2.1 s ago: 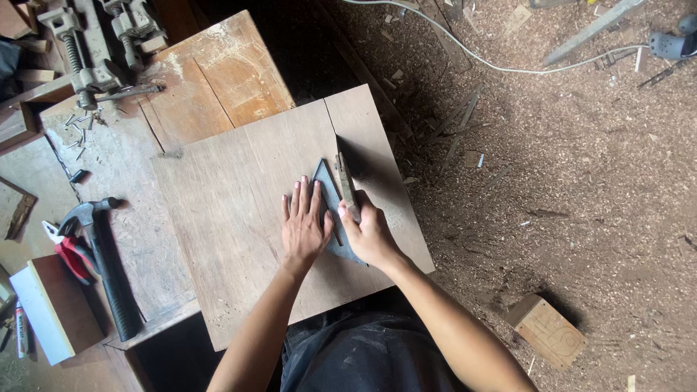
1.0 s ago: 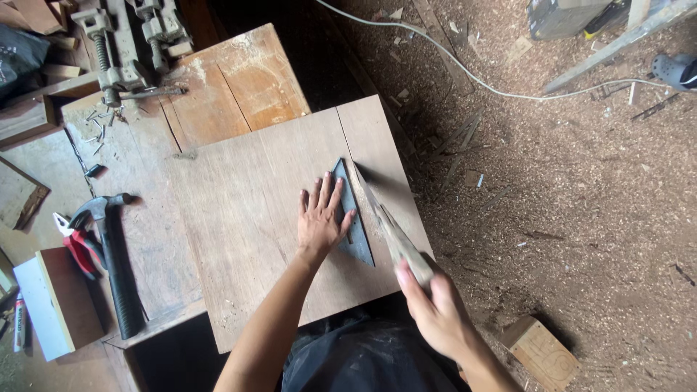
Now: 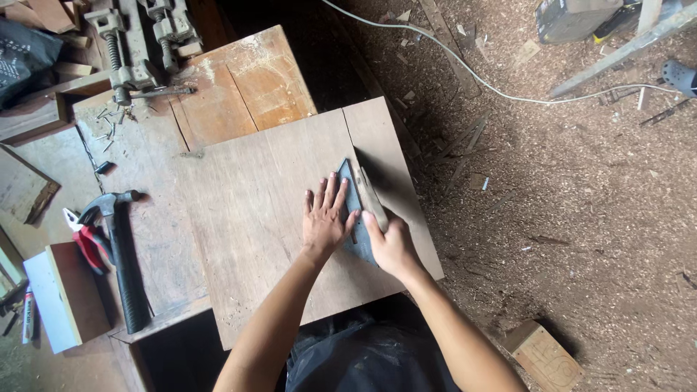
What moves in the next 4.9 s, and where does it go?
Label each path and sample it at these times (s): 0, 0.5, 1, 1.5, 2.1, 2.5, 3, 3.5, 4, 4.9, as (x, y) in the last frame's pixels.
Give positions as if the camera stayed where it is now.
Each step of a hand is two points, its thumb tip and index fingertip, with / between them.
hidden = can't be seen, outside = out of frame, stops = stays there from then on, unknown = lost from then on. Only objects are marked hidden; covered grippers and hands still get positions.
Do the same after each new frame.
hand saw with wooden handle: (366, 191) (397, 218) (393, 240) (377, 204) (362, 188) (378, 215) (400, 264) (377, 214) (366, 177) (388, 226)
right hand: (367, 216)/(369, 236) (410, 251)/(399, 255) (393, 275)/(393, 292) (380, 235)/(377, 257) (360, 199)/(368, 211) (381, 246)/(382, 262) (410, 308)/(408, 318) (378, 248)/(379, 263) (364, 197)/(363, 216) (398, 265)/(392, 275)

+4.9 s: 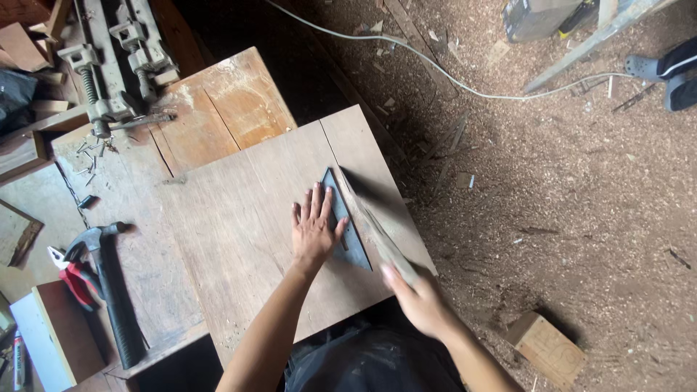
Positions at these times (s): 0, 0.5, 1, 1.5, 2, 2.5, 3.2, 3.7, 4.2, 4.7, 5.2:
hand saw with wooden handle: (377, 232) (345, 191) (371, 235) (402, 275) (352, 201) (356, 202) (361, 221) (370, 205) (368, 201) (360, 188) (396, 253)
blue-grey triangular speed square: (342, 224) (341, 225) (342, 225) (342, 227) (339, 225) (342, 224) (342, 224) (344, 246) (341, 241) (337, 224) (332, 225)
plywood sheet: (294, 234) (294, 234) (294, 234) (294, 234) (294, 234) (294, 234) (294, 234) (293, 230) (291, 228) (286, 212) (279, 210)
left hand: (346, 219)/(327, 188) (346, 219)/(328, 187) (348, 217)/(328, 185) (347, 218)/(327, 187) (346, 219)/(327, 187) (346, 217)/(328, 186) (348, 218)/(326, 187) (386, 269)/(335, 217) (390, 301)/(353, 235) (376, 279)/(349, 221) (377, 276)/(341, 217)
right hand: (390, 270)/(385, 280) (344, 205)/(353, 212) (376, 266)/(381, 285) (424, 326)/(419, 332) (352, 226)/(350, 244) (357, 224)/(349, 243) (364, 252)/(368, 270) (381, 234)/(381, 246) (377, 229)/(380, 246) (366, 216)/(371, 238) (419, 304)/(423, 324)

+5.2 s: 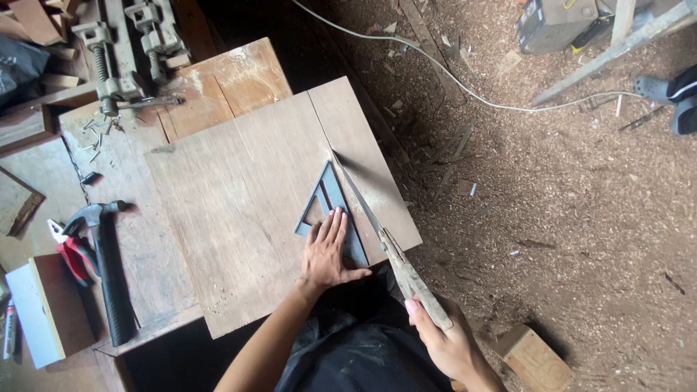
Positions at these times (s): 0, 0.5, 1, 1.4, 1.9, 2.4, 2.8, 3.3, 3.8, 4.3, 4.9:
hand saw with wooden handle: (393, 253) (380, 232) (365, 223) (348, 180) (390, 256) (347, 175) (347, 179) (348, 184) (352, 180) (362, 202) (360, 204)
left hand: (372, 274)/(341, 214) (337, 209)/(321, 181) (330, 205)/(320, 178) (332, 206)/(321, 180) (331, 204)/(320, 180) (331, 209)/(319, 181) (314, 173)/(313, 164) (309, 163)/(306, 141) stops
right hand: (411, 304)/(414, 324) (387, 271)/(388, 283) (367, 257)/(367, 269) (346, 203)/(344, 214) (405, 301)/(403, 317) (352, 203)/(348, 208) (352, 201)/(349, 187) (356, 212)/(351, 206) (358, 203)/(353, 214) (376, 237)/(372, 249) (367, 230)/(363, 245)

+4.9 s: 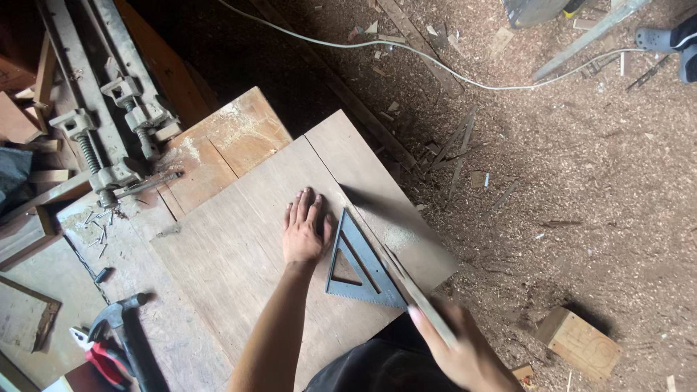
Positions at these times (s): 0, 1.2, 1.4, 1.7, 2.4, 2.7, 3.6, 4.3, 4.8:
hand saw with wooden handle: (402, 275) (360, 219) (408, 289) (375, 237) (382, 246) (397, 274) (426, 306) (417, 302) (361, 220)
right hand: (417, 309)/(414, 322) (367, 238)/(378, 264) (425, 328)/(427, 350) (379, 257)/(379, 275) (397, 271)/(401, 293) (405, 297)/(407, 317) (441, 351)/(436, 338) (424, 326)/(420, 336) (364, 237)/(366, 252)

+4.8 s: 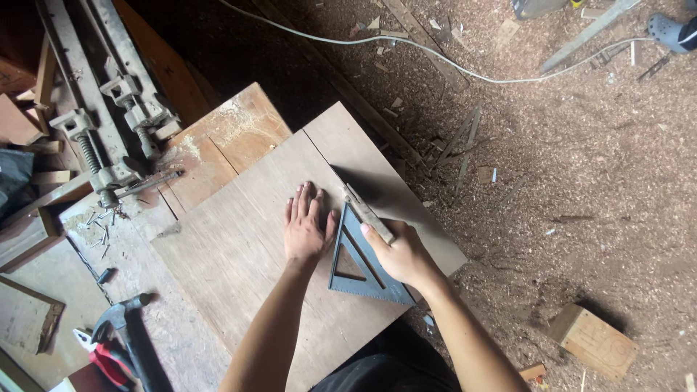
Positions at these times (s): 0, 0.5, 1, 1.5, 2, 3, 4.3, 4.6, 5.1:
hand saw with wooden handle: (364, 210) (419, 285) (392, 259) (385, 238) (400, 273) (439, 320) (366, 211) (366, 224) (421, 303)
left hand: (332, 212)/(318, 187) (332, 211)/(315, 184) (332, 213)/(316, 187) (332, 208)/(314, 182) (346, 221)/(330, 193) (344, 221)/(325, 193) (341, 213)/(318, 184) (342, 217)/(321, 188) (343, 219)/(325, 190)
right hand: (367, 228)/(369, 244) (438, 326)/(439, 339) (401, 290)/(404, 312) (392, 260)/(401, 285) (409, 309)/(408, 324) (469, 380)/(469, 384) (374, 236)/(382, 248) (376, 254)/(382, 267) (439, 362)/(442, 369)

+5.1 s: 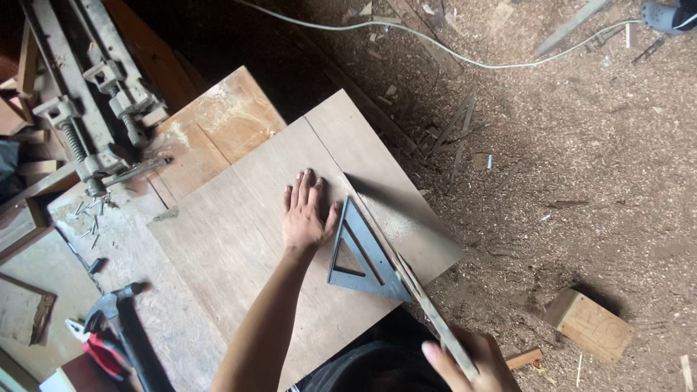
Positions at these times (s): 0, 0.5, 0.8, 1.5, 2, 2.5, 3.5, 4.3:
hand saw with wooden handle: (414, 285) (374, 213) (402, 264) (392, 245) (387, 235) (426, 311) (416, 264) (410, 279)
right hand: (432, 343)/(436, 350) (386, 237)/(393, 259) (420, 313)/(428, 334) (402, 273)/(410, 298) (399, 259)/(407, 285) (445, 355)/(455, 377) (426, 294)/(432, 320) (429, 330)/(431, 348)

